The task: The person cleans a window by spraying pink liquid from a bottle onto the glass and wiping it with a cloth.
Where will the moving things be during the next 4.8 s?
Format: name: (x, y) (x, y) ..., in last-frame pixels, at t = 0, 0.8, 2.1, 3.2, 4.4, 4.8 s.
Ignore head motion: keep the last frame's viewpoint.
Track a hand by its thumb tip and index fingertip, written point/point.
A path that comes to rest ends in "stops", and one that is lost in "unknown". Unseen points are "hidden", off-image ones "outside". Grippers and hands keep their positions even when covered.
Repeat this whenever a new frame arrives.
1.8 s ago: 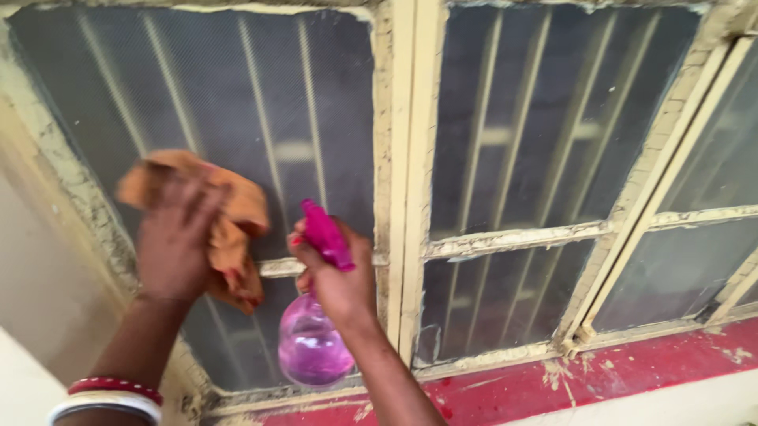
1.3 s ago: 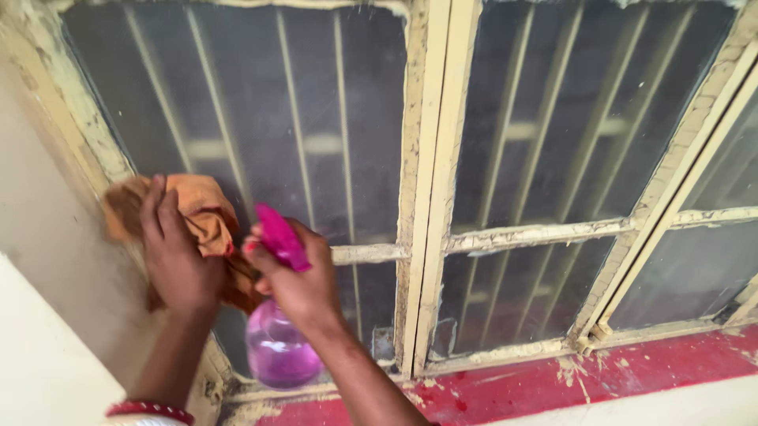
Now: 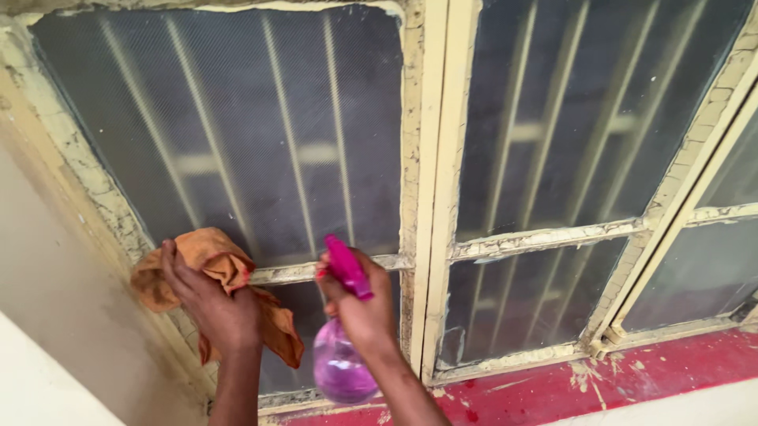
orange cloth: (213, 284) (327, 263) (201, 280) (360, 275) (246, 326) (304, 317)
pink spray bottle: (346, 337) (423, 321) (332, 339) (456, 329) (356, 371) (394, 367)
left hand: (236, 276)/(172, 242) (361, 262)/(310, 219) (226, 278)/(164, 271) (399, 287)/(379, 236) (265, 328)/(219, 310) (326, 322)/(283, 293)
right hand: (324, 273)/(323, 255) (404, 256)/(409, 239) (299, 274)/(303, 260) (442, 266)/(446, 251) (324, 329)/(324, 314) (367, 321)/(370, 311)

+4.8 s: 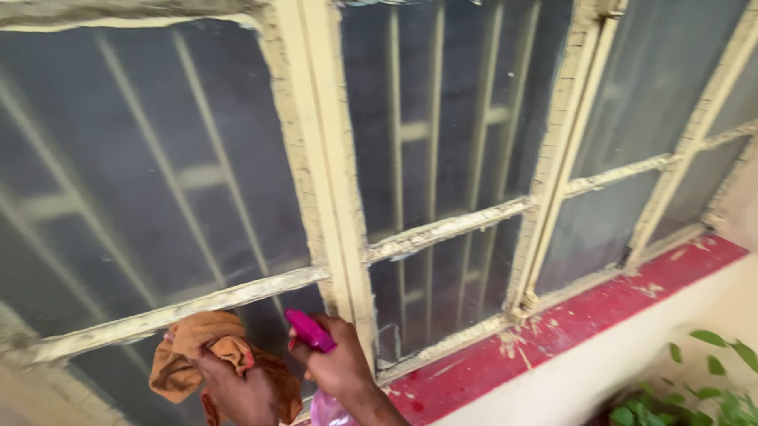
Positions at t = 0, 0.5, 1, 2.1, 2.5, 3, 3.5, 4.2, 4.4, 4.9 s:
orange cloth: (219, 357) (298, 328) (178, 405) (292, 333) (279, 336) (161, 390) (151, 370) (353, 286) (426, 296) (424, 304)
pink spray bottle: (326, 385) (381, 365) (315, 391) (374, 368) (375, 365) (296, 419) (319, 417) (451, 348) (477, 334) (479, 310)
left hand: (248, 355)/(188, 336) (333, 345)/(303, 301) (201, 384)/(135, 362) (335, 334)/(290, 290) (327, 343)/(274, 304) (203, 372)/(121, 362) (150, 346)/(93, 365) (399, 300)/(371, 255) (435, 301)/(422, 268) (432, 301)/(423, 287)
right hand: (290, 344)/(291, 333) (351, 313)/(351, 297) (274, 345)/(274, 329) (346, 314)/(349, 301) (347, 314)/(350, 304) (252, 381)/(253, 365) (276, 367)/(277, 350) (434, 301)/(436, 283) (467, 291)/(468, 278) (473, 286)/(481, 276)

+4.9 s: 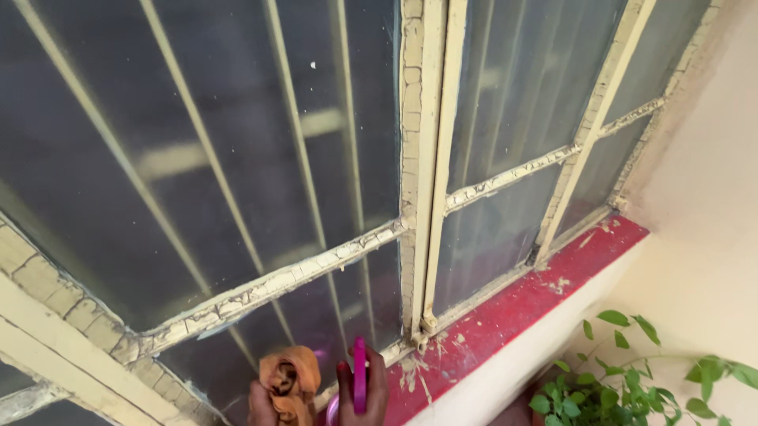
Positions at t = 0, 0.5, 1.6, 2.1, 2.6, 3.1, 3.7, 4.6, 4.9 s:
orange cloth: (290, 385) (280, 382) (173, 211) (141, 187) (241, 192) (148, 161) hidden hidden hidden
pink spray bottle: (351, 400) (321, 401) hidden hidden hidden hidden hidden hidden hidden
left hand: (300, 379)/(293, 355) (286, 361)/(285, 344) outside unknown
right hand: (343, 362)/(357, 343) (310, 395)/(328, 362) (105, 216)/(138, 118) (68, 204)/(20, 85) (200, 212)/(189, 125) (143, 187)/outside unknown

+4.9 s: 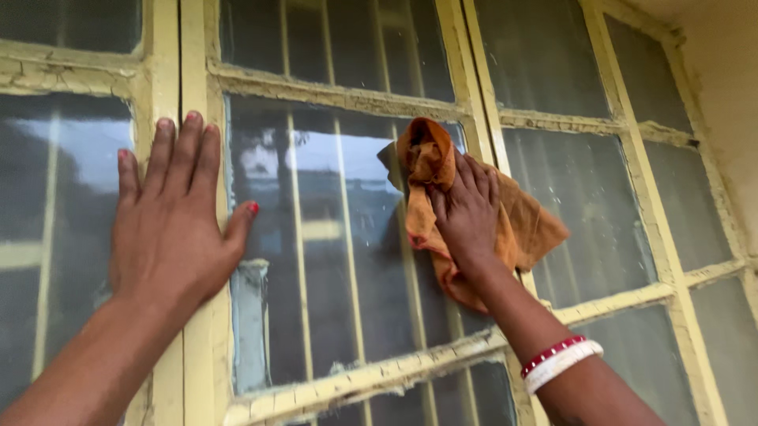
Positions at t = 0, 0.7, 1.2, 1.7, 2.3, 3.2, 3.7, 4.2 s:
orange cloth: (468, 219) (359, 178) (408, 201) (342, 196) (401, 199) (334, 262) (425, 200) (321, 203)
left hand: (247, 204)/(209, 127) (231, 215)/(191, 143) (231, 213)/(191, 140) (223, 219)/(190, 152) (269, 236)/(256, 162) (265, 249)/(263, 187) (258, 239)/(243, 173) (227, 235)/(170, 158)
right hand: (432, 190)/(451, 152) (356, 156)/(342, 112) (378, 163)/(403, 125) (330, 185)/(325, 129) (350, 174)/(370, 131) (312, 266)/(299, 211) (416, 177)/(436, 131) (292, 175)/(265, 135)

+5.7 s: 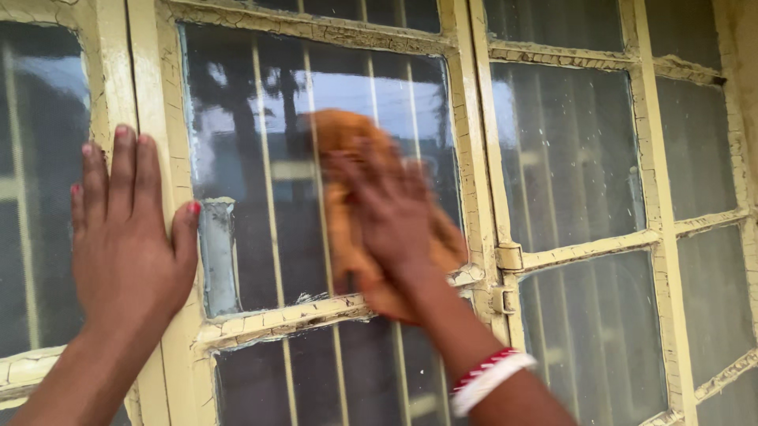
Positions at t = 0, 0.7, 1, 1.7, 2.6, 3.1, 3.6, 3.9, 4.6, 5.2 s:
orange cloth: (379, 219) (393, 241) (250, 282) (421, 263) (241, 330) (398, 314) (432, 316) (282, 371) (345, 370) (465, 353)
left hand: (188, 204)/(141, 142) (188, 249)/(141, 184) (179, 251)/(146, 190) (193, 297)/(152, 236) (196, 303)/(156, 242) (195, 320)/(159, 262) (203, 337)/(162, 282) (206, 336)/(170, 281) (207, 360)/(177, 304) (246, 395)/(183, 340)
right hand: (355, 193)/(338, 156) (369, 207)/(359, 174) (219, 275)/(185, 225) (395, 248)/(387, 213) (221, 323)/(187, 280) (372, 296)/(361, 268) (418, 290)/(408, 262) (259, 354)/(243, 318) (329, 352)/(299, 333) (446, 328)/(440, 299)

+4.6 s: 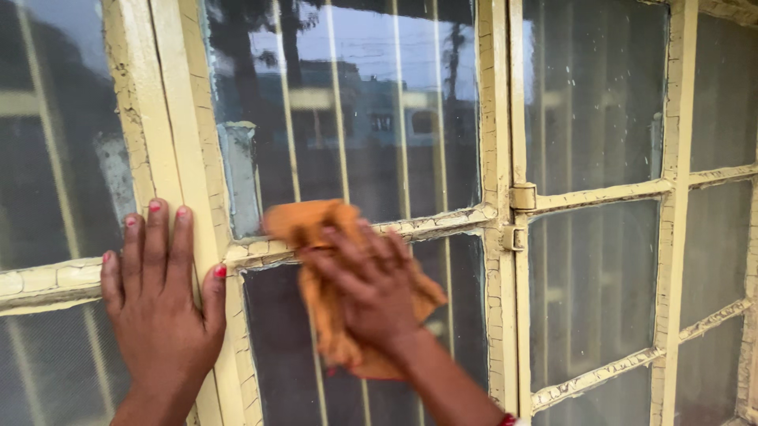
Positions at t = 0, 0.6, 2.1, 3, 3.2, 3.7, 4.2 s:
orange cloth: (349, 290) (465, 285) (473, 311) (307, 360) (313, 365) (457, 335) (471, 330)
left hand: (216, 269)/(184, 213) (254, 304)/(191, 250) (261, 333)/(214, 284) (255, 342)/(214, 291) (258, 343)/(216, 295) (266, 372)/(225, 327) (278, 375)/(229, 332)
right hand: (334, 272)/(305, 253) (448, 261)/(446, 232) (469, 296)/(457, 267) (276, 363)/(261, 323) (288, 358)/(263, 333) (437, 319)/(424, 298) (462, 319)/(451, 291)

